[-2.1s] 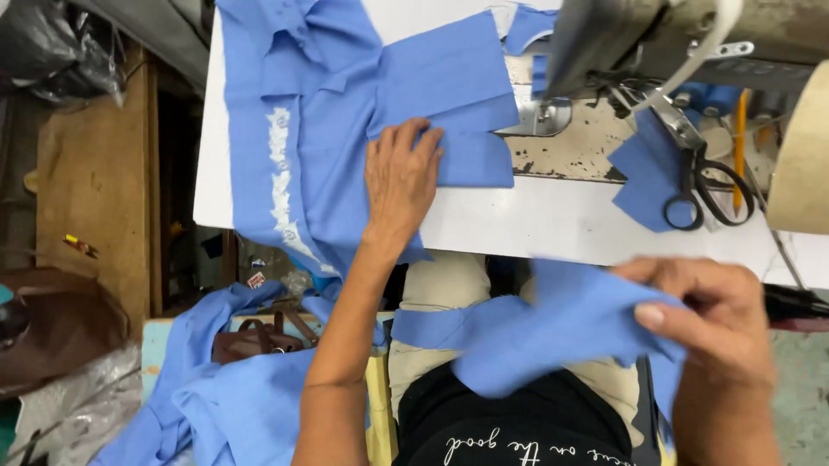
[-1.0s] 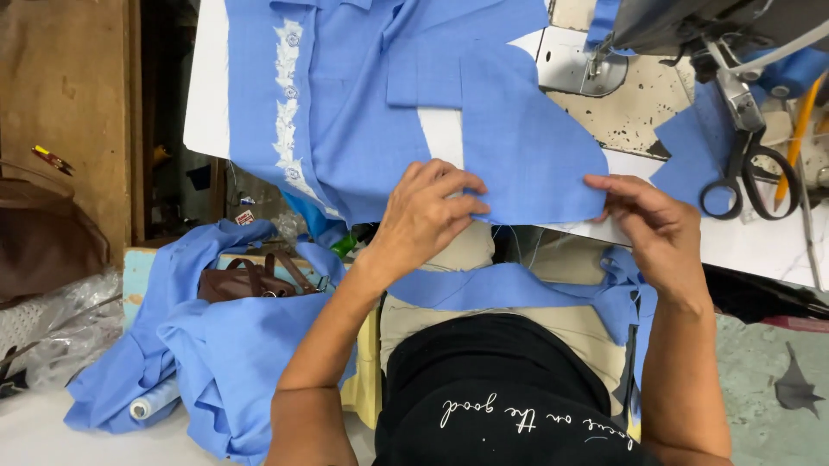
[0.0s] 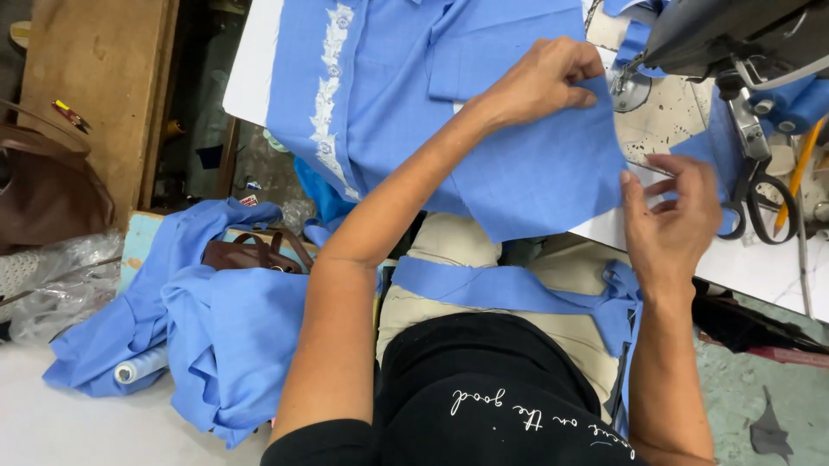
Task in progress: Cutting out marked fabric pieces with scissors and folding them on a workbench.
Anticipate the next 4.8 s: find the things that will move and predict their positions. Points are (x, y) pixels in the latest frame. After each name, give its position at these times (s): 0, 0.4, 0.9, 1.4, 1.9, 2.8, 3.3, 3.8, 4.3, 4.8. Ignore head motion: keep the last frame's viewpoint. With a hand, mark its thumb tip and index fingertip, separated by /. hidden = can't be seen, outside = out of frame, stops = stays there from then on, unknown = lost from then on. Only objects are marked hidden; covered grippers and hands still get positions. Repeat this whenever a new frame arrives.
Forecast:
square blue fabric piece: (541, 168) (556, 164) (545, 148) (535, 122) (541, 118) (542, 155) (566, 158) stops
blue garment with white lace: (363, 84) (363, 84) (364, 76) (365, 65) (367, 50) (360, 71) (373, 60) stops
blue fabric piece with angled corner: (492, 39) (505, 53) (518, 43) (538, 28) (567, 6) outside stops
left hand: (592, 102)/(587, 88) (556, 61)/(573, 43) unknown
right hand: (630, 174)/(651, 163) (550, 205)/(560, 172) (530, 175)/(546, 142) (519, 147)/(532, 116) (544, 143)/(648, 43) (572, 155)/(583, 122) (600, 183)/(607, 161) (605, 178)/(611, 163) (605, 176)/(608, 164) (602, 176)/(603, 166)

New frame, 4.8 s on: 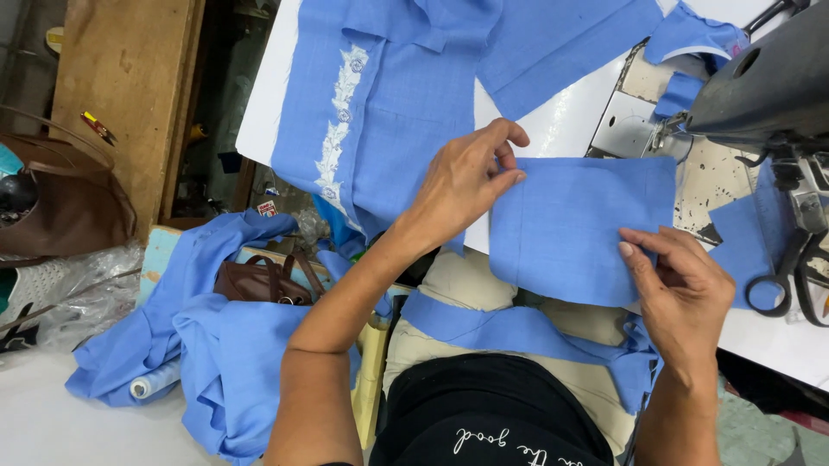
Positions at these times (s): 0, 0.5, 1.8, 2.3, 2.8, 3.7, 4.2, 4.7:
square blue fabric piece: (582, 229) (582, 226) (583, 225) (587, 226) (586, 223) (598, 215) (543, 202) (500, 184)
blue garment with white lace: (386, 106) (386, 106) (386, 106) (386, 106) (386, 106) (386, 106) (378, 91) outside
left hand: (519, 176)/(521, 151) (513, 163)/(515, 141) (516, 155)/(517, 137) (511, 154)/(520, 136) (515, 159)/(524, 131) (593, 243)/(616, 171) (328, 117)/(325, 104) outside
right hand: (625, 245)/(627, 234) (629, 230)/(636, 223) (640, 226)/(647, 217) (642, 224)/(647, 212) (639, 226)/(641, 216) (668, 223)/(692, 204) (510, 234)/(520, 210) (477, 213)/(482, 189)

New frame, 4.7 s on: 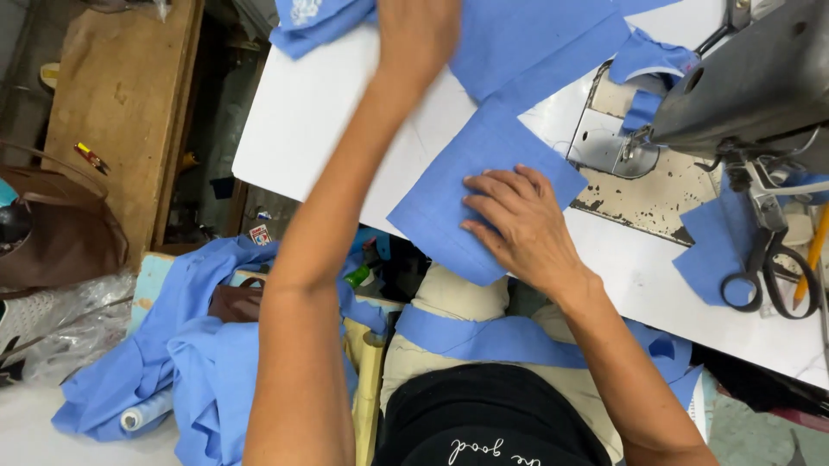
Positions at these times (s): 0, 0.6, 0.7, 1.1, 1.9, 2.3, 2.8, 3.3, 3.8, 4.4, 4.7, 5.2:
square blue fabric piece: (482, 194) (495, 193) (491, 197) (498, 213) (616, 244) (617, 245) (615, 255) (621, 275) (424, 139) (416, 138) (415, 136) (410, 131)
blue garment with white lace: (350, 16) (381, 15) stops
blue fabric piece with angled corner: (538, 45) (547, 46) (542, 50) (497, 86) (440, 128) (407, 135) (407, 135) (407, 135) (407, 135) hidden hidden hidden
left hand: (421, 6)/(443, 13) (480, 88)/(510, 69) (484, 97)/(506, 77) (441, 133)/(430, 139) (382, 103)/(393, 110) (353, 119)/(344, 93) (579, 264)/(596, 156) (487, 268)/(498, 245) (361, 135)/(345, 109) (336, 119)/(317, 95) (334, 114)/(316, 90) (345, 112)/(327, 74)
right hand: (462, 222)/(466, 200) (557, 178)/(569, 156) (529, 165)/(554, 136) (560, 208)/(569, 205) (675, 233)/(697, 232) (678, 234)/(696, 233) (654, 261)/(696, 240) (703, 281)/(712, 268) (474, 123)/(488, 83) (463, 126)/(482, 89) (458, 121)/(480, 90) (469, 113)/(484, 89)

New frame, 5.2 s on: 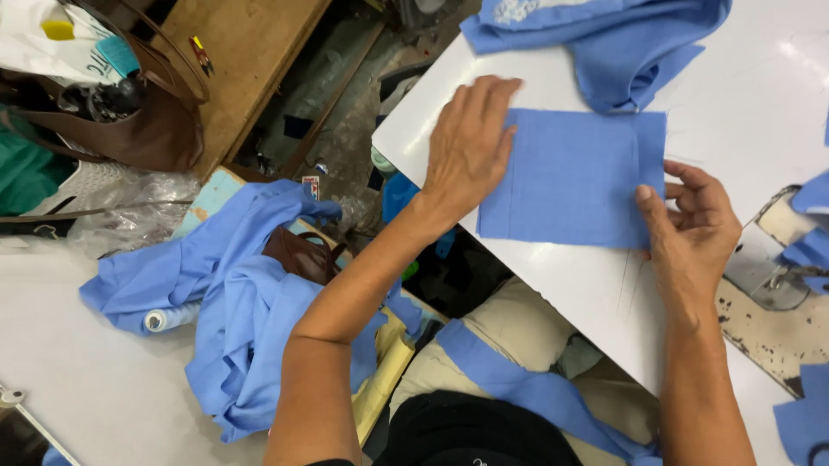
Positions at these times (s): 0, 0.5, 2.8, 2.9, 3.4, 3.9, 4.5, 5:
square blue fabric piece: (573, 177) (566, 174) (621, 220) (613, 225) (621, 223) (621, 230) (624, 221) (623, 222)
large black-handled scissors: outside outside outside outside (758, 394) (765, 367) (770, 372) (770, 372)
left hand: (513, 132)/(521, 92) (560, 182)/(568, 125) (597, 215)/(615, 205) (622, 224)/(643, 213) (578, 311)/(594, 304) (585, 307)/(579, 310) (583, 308)/(597, 299) (579, 299)/(590, 300)
right hand: (645, 186)/(666, 167) (637, 193)/(647, 197) outside outside (730, 458)/(754, 449) (712, 410)/(728, 393) (628, 321)/(614, 301) (700, 288)/(673, 254)

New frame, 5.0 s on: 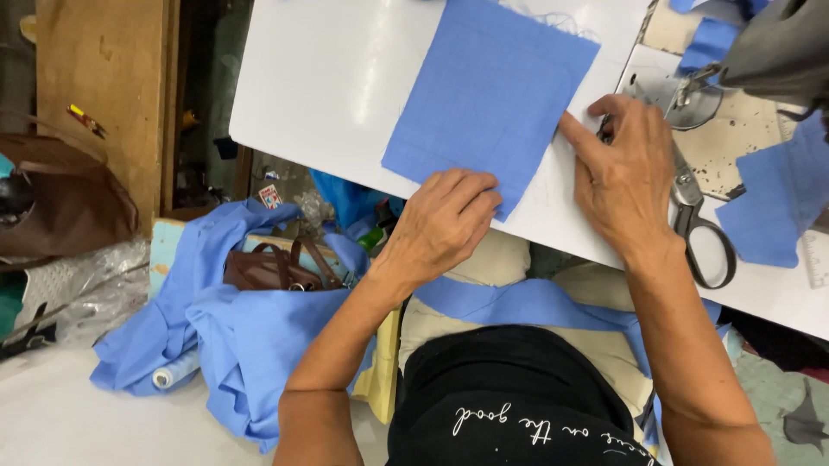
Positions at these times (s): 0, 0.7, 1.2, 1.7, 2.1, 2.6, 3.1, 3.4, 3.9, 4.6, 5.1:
square blue fabric piece: (492, 104) (492, 106) (486, 110) (465, 140) (470, 146) (463, 149) (459, 150) (458, 147) stops
large black-handled scissors: (688, 197) (688, 197) (681, 194) (684, 185) (628, 258) (569, 254) (552, 225) (553, 227) (562, 227) (565, 215) (572, 220)
left hand: (486, 201)/(492, 198) (474, 204)/(483, 209) (535, 139)/(502, 62) (507, 171)/(495, 99) (518, 147)/(501, 82) (510, 148)/(507, 87) (505, 148)/(501, 86) (505, 148)/(501, 86) (505, 149)/(505, 86) stops
right hand: (600, 136)/(560, 113) (609, 143)/(561, 110) (682, 248)/(686, 221) (697, 267)/(707, 238) (648, 339)/(644, 322) (623, 313)/(581, 313) (556, 295)/(554, 286) (551, 296)/(555, 287) (574, 298)/(575, 289) (581, 284)/(577, 271) (599, 288)/(594, 274)

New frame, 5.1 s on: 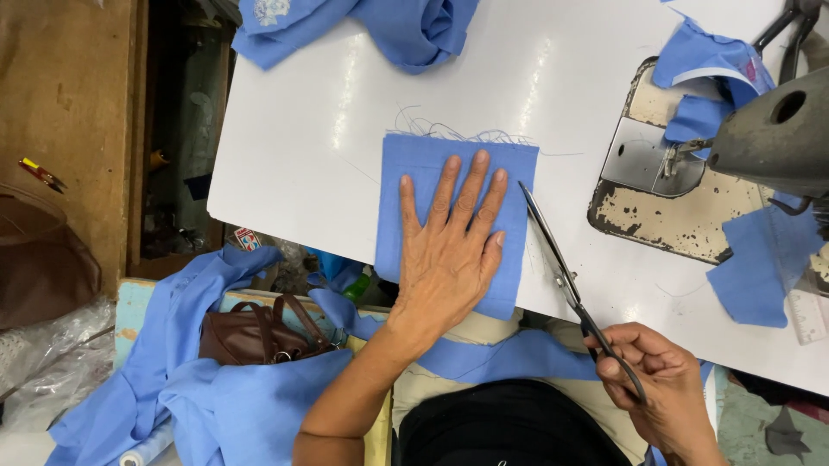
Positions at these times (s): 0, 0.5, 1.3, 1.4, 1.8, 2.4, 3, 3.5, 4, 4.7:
square blue fabric piece: (456, 223) (457, 221) (451, 214) (452, 213) (452, 216) (451, 212) (449, 210) (446, 206) (445, 202) (439, 204)
large black-handled scissors: (567, 285) (569, 277) (575, 282) (576, 284) (563, 269) (569, 270) (567, 269) (574, 271) (578, 277) (565, 255)
left hand: (499, 229)/(503, 172) (499, 230)/(505, 173) (492, 233)/(506, 178) (489, 230)/(488, 171) (482, 226)/(461, 163) (480, 228)/(469, 163) (479, 229)/(473, 163) (477, 228)/(477, 162) stops
right hand: (601, 359)/(594, 341) (600, 353)/(598, 332) (620, 357)/(613, 334) (618, 359)/(613, 335) (598, 344)/(590, 325) (610, 347)/(603, 319) (612, 344)/(605, 316) (617, 348)/(611, 321) (623, 352)/(616, 327) (609, 329)/(603, 305)

